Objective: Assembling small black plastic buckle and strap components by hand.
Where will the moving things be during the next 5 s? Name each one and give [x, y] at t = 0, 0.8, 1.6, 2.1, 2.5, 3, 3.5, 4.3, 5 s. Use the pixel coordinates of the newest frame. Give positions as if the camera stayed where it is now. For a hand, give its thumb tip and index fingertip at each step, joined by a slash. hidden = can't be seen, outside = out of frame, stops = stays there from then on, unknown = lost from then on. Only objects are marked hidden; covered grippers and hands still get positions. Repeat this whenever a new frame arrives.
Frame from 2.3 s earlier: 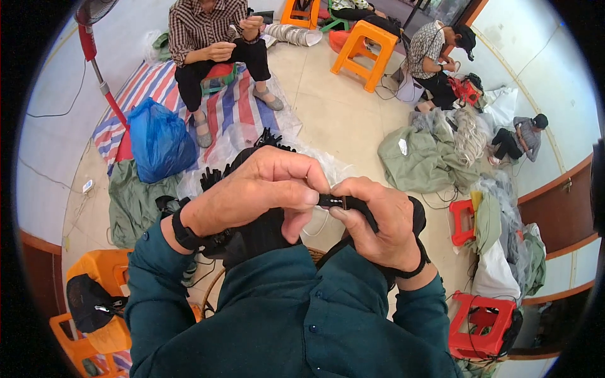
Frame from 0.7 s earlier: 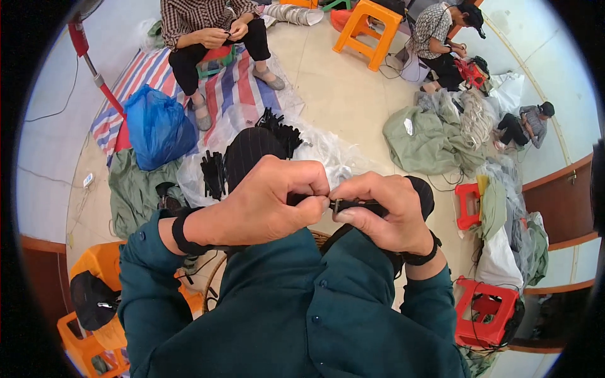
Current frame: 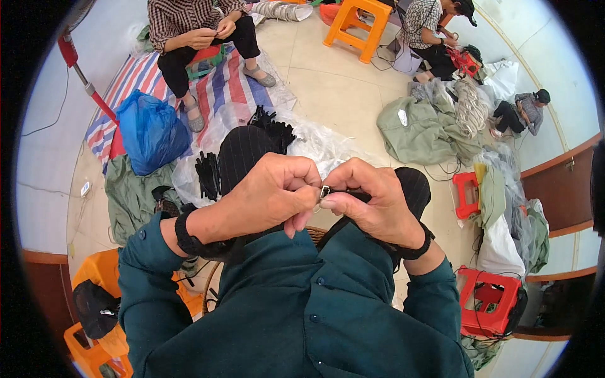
black strap with metal buckle: [325, 191] [323, 189] [330, 166] [352, 153] [346, 152] [336, 161] [333, 170] [333, 160] [334, 157]
left hand: [316, 193]/[313, 202] [320, 185]/[315, 195] [324, 164]/[319, 174] [326, 164]/[334, 152] [339, 164]/[338, 163] [331, 168]/[334, 169] [329, 179]/[336, 176] [328, 172]/[332, 169] [327, 165]/[333, 160]
right hand: [324, 203]/[331, 187] [334, 191]/[332, 184] [338, 173]/[335, 155] [364, 163]/[349, 143] [352, 160]/[336, 146] [349, 150]/[333, 151] [342, 147]/[339, 161] [346, 158]/[343, 152] [350, 157]/[345, 164]

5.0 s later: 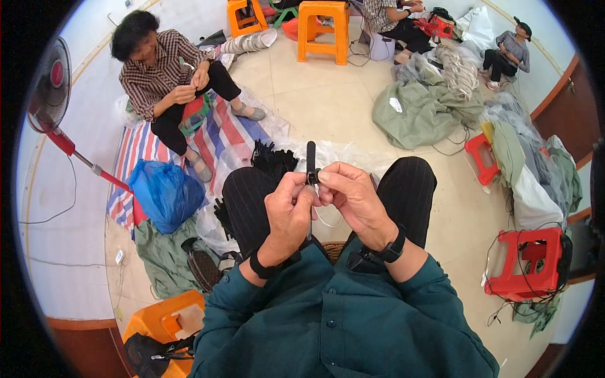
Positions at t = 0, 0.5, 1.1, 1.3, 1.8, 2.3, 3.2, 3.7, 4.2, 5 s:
black strap with metal buckle: [312, 178] [312, 182] [313, 190] [306, 193] [315, 210] [317, 197] hidden hidden hidden hidden
left hand: [309, 186]/[313, 180] [309, 188]/[315, 181] [311, 202]/[314, 194] [302, 201]/[307, 195] [308, 221]/[315, 219] [311, 209]/[319, 204] [262, 199]/[265, 196] [276, 177]/[276, 175] [268, 202]/[267, 200] [247, 280]/[246, 268]
right hand: [325, 173]/[324, 180] [323, 180]/[318, 182] [318, 182]/[311, 179] [313, 186]/[305, 181] [318, 197]/[321, 201] [329, 179]/[326, 176] [340, 174]/[337, 175] [345, 181]/[343, 181] [337, 177]/[335, 177] [425, 230]/[425, 227]

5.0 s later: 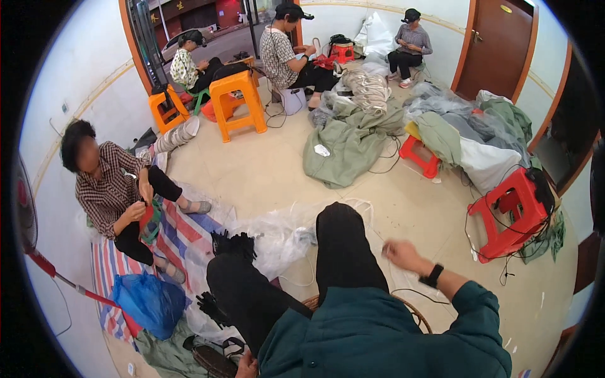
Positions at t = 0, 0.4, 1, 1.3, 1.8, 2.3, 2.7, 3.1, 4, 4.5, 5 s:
left hand: [253, 358]/[247, 348] [247, 338]/[242, 328] [225, 320]/[223, 311] [224, 331]/[222, 322] [227, 346]/[227, 340] [202, 262]/[194, 256] [211, 252]/[203, 245] [212, 249]/[205, 242] [208, 257]/[201, 250] [209, 252]/[202, 245] [209, 252]/[202, 245]
right hand: [386, 251]/[385, 249] [390, 309]/[388, 299] [399, 325]/[401, 323] [400, 320]/[400, 317] [409, 242]/[409, 235] [357, 159]/[357, 155] [341, 145]/[340, 138] [331, 141]/[332, 132] [327, 107]/[327, 116] [329, 107]/[326, 116] unknown

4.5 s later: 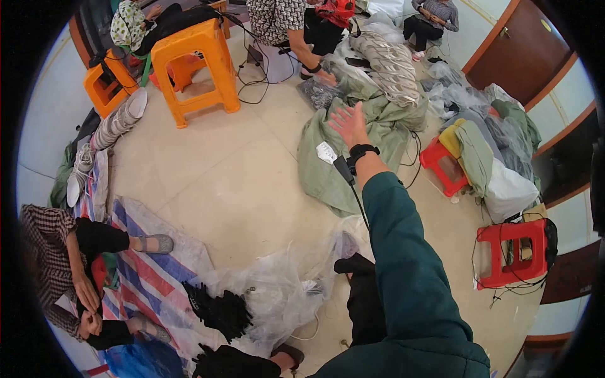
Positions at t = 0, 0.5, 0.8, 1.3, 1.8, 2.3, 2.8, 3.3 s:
handful of small metal buckles: hidden hidden hidden [345, 86] [345, 86] [338, 117] [316, 135] [274, 282]

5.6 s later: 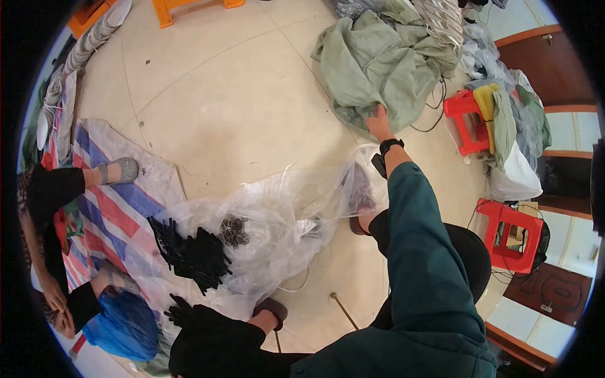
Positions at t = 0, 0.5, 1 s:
right hand: [367, 117]/[374, 104] [352, 136]/[356, 122] [355, 115]/[355, 116]

